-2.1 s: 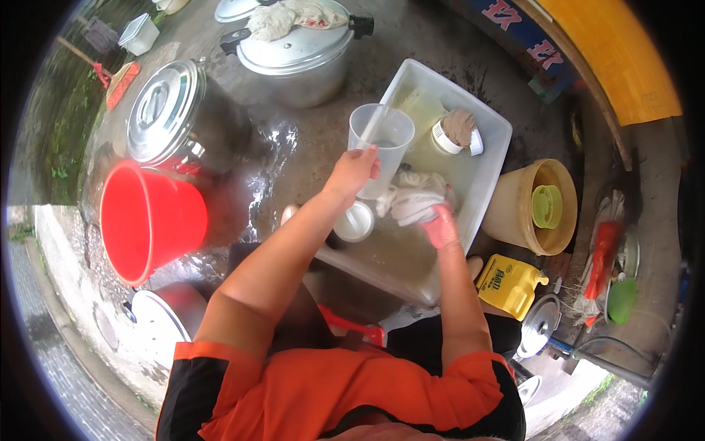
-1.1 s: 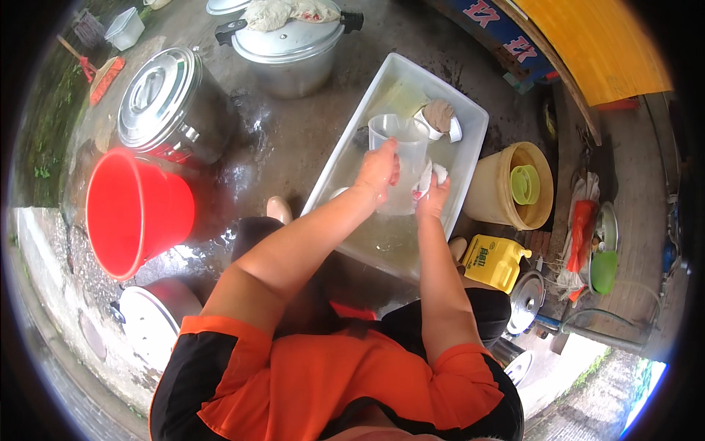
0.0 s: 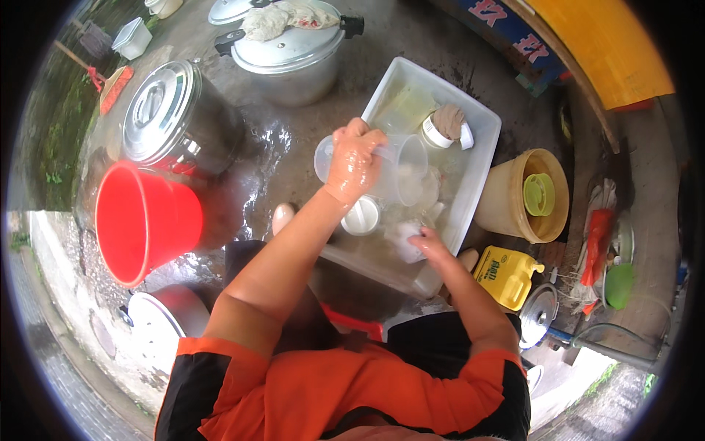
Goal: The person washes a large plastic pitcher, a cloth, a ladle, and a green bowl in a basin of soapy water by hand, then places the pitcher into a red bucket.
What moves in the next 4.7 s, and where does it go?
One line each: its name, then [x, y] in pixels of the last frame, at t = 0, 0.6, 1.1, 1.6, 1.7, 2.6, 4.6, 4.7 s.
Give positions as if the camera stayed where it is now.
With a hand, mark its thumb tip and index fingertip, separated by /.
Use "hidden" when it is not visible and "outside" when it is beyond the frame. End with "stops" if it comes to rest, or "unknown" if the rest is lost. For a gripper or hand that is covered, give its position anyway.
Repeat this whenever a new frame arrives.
clear plastic pitcher: [380, 168] [399, 163] [384, 198] [392, 189] [407, 185] [409, 201] [389, 194] [382, 193]
white dishcloth with red marks: [409, 237] [564, 179] [356, 172] [360, 164] [381, 163] [397, 172] [351, 174] [352, 176]
left hand: [373, 153]/[385, 143] [378, 131]/[358, 138] [421, 165]/[395, 171] [409, 153]/[388, 167] [403, 141]/[385, 158] [392, 142]/[388, 144] [413, 154]/[395, 169] [414, 155]/[395, 169]
right hand: [410, 239]/[408, 235] [648, 184]/[610, 129] [364, 193]/[365, 176] [384, 142]/[365, 139] [403, 137]/[384, 133] [408, 208]/[405, 174] [368, 155]/[352, 154] [370, 158]/[353, 157]

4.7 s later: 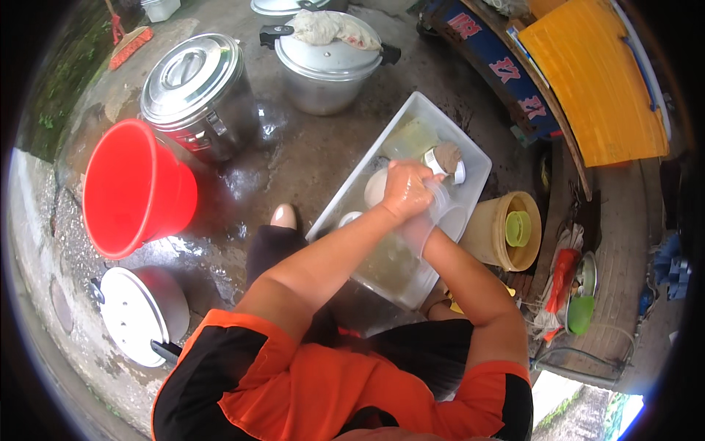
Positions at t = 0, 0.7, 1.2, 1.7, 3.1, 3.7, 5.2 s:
clear plastic pitcher: [410, 207] [397, 192] [442, 195] [434, 228] [415, 191] [391, 191] [433, 202]
white dishcloth with red marks: [379, 189] [459, 209] [458, 213] [465, 227] [417, 231] [405, 240] [419, 256]
left hand: [442, 181]/[424, 190] [383, 161]/[379, 161] [421, 203]/[421, 185] [419, 191]/[425, 193] [399, 185]/[398, 180] [396, 182]/[398, 192] [397, 169]/[390, 188]
right hand: [399, 177]/[382, 173] [459, 214]/[460, 197] [445, 206]/[451, 202] [463, 203]/[450, 191] [395, 245]/[396, 245] [414, 240]/[410, 232] [433, 232]/[426, 218]

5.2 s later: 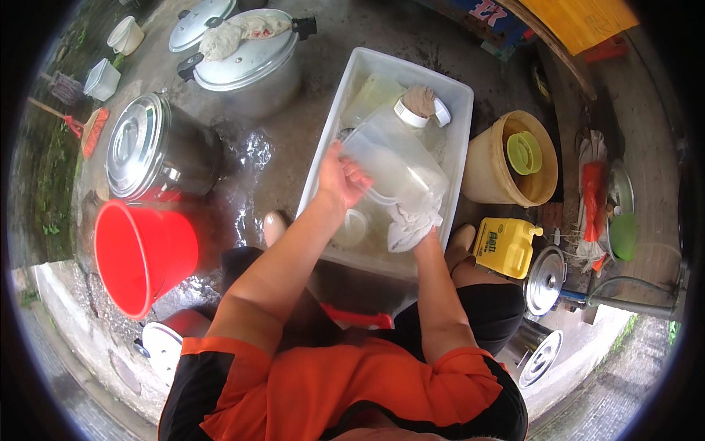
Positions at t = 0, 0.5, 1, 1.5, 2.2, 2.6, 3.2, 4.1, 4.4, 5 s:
clear plastic pitcher: [394, 162] [388, 155] [375, 157] [368, 148] [377, 123] [373, 128] [367, 187] [377, 199] [403, 195] [411, 210]
white dishcloth with red marks: [413, 222] [417, 213] [406, 209] [396, 218] [397, 150] [400, 211] [418, 169] [431, 201] [434, 210] [407, 222]
left hand: [340, 142]/[338, 166] [357, 175]/[338, 157] [371, 159]/[371, 181] [357, 148]/[356, 160] [387, 153]/[385, 154] [375, 156]/[356, 162] [392, 208]/[368, 201] [402, 213]/[372, 209] [396, 210]/[380, 208] [393, 198]/[387, 196]
right hand: [420, 190]/[408, 177] [440, 190]/[432, 181] [407, 197]/[406, 196] [394, 225]/[395, 225] [393, 159]/[399, 146] [409, 197]/[402, 188] [410, 175]/[413, 150] [434, 170]/[415, 166] [426, 171]/[416, 163] [407, 183]/[401, 174]

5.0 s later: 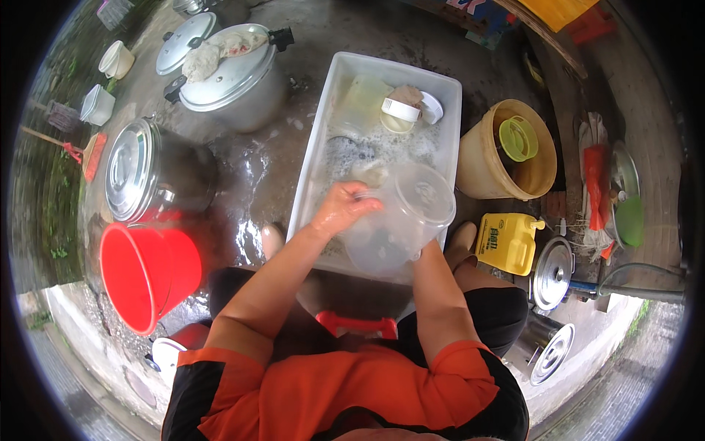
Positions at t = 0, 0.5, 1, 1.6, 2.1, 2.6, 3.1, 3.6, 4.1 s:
clear plastic pitcher: [401, 216] [365, 157] [351, 143] [383, 167] [364, 151] [362, 138] [387, 135] [362, 134] [366, 147]
white dishcloth with red marks: [405, 226] [392, 232] [398, 207] [422, 158] [409, 194] [397, 224] [365, 159] [381, 208] [406, 203]
left hand: [381, 205]/[375, 203] [338, 157]/[340, 167] [349, 151]/[346, 164] [358, 164]/[361, 162] [332, 148]/[343, 146] [338, 143]/[341, 144] [383, 152]/[386, 136] [343, 141]/[351, 157] [325, 137]/[335, 150]
right hand: [402, 187]/[397, 178] [378, 257]/[385, 238] [407, 199]/[400, 181] [421, 130]/[422, 132] [382, 228]/[384, 218] [410, 214]/[400, 213] [379, 149]/[383, 140] [382, 207]/[388, 204] [438, 191]/[420, 168]

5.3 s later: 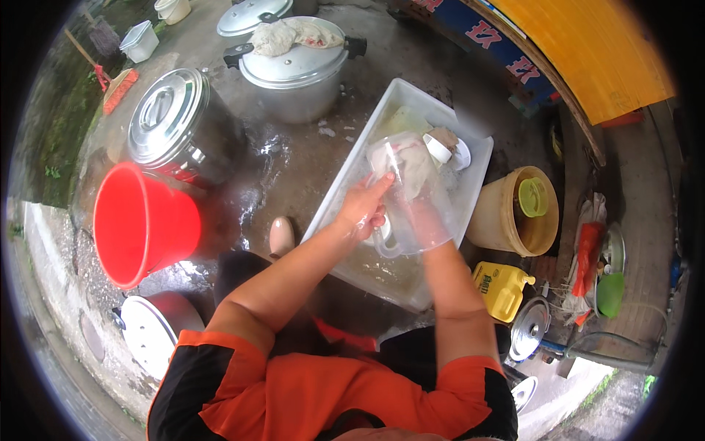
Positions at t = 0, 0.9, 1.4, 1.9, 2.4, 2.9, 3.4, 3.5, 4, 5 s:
clear plastic pitcher: [408, 193] [391, 150] [388, 167] [393, 183] [399, 206] [406, 175] [441, 163] [401, 190] [319, 118] [149, 227]
white dishcloth with red marks: [405, 165] [404, 254] [441, 219] [386, 191] [391, 189] [411, 245] [386, 260] [383, 252] [386, 260] [384, 266]
left hand: [393, 175]/[385, 180] [387, 163]/[360, 133] [360, 151]/[358, 172] [365, 166]/[367, 183] [380, 188]/[380, 204] [398, 175]/[376, 146] [419, 198]/[404, 146] [411, 207]/[399, 159] [330, 161]/[283, 123] [174, 248]/[153, 235]
right hand: [390, 163]/[388, 153] [389, 277]/[389, 271] [474, 220]/[455, 195] [382, 182]/[379, 173] [391, 174]/[385, 168] [399, 221]/[394, 215] [391, 262]/[394, 254] [390, 260]/[393, 251] [397, 269]/[400, 260] [391, 284]/[392, 274]

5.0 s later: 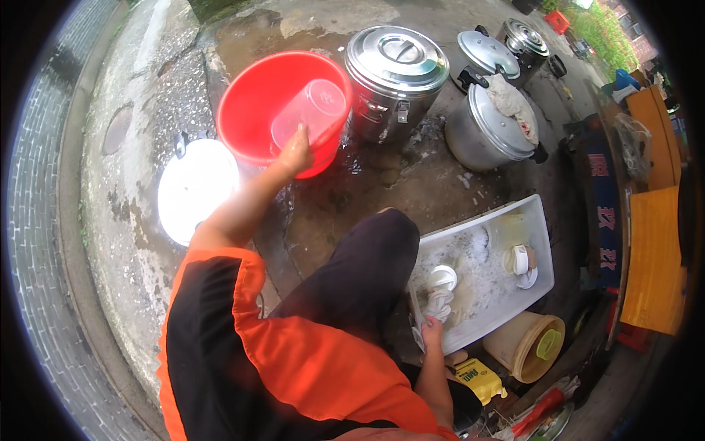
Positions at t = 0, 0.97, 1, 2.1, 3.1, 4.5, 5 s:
clear plastic pitcher: [308, 116] [284, 156] [282, 153] [280, 140] stops
translucent yellow-green plastic container: [510, 234] [510, 234] [510, 234] [510, 234] [504, 236] [488, 292] [488, 292]
left hand: [310, 151]/[303, 124] [279, 139]/[276, 145] [277, 136]/[274, 142] [495, 244]/[490, 237] [495, 237]/[492, 236] [348, 361]/[348, 359] [447, 313]/[458, 304]
right hand: [422, 323]/[427, 316] [423, 319]/[426, 313] [422, 318]/[426, 312] [485, 267]/[481, 266] [515, 234]/[522, 238] [447, 316]/[443, 317] [441, 322]/[438, 323]

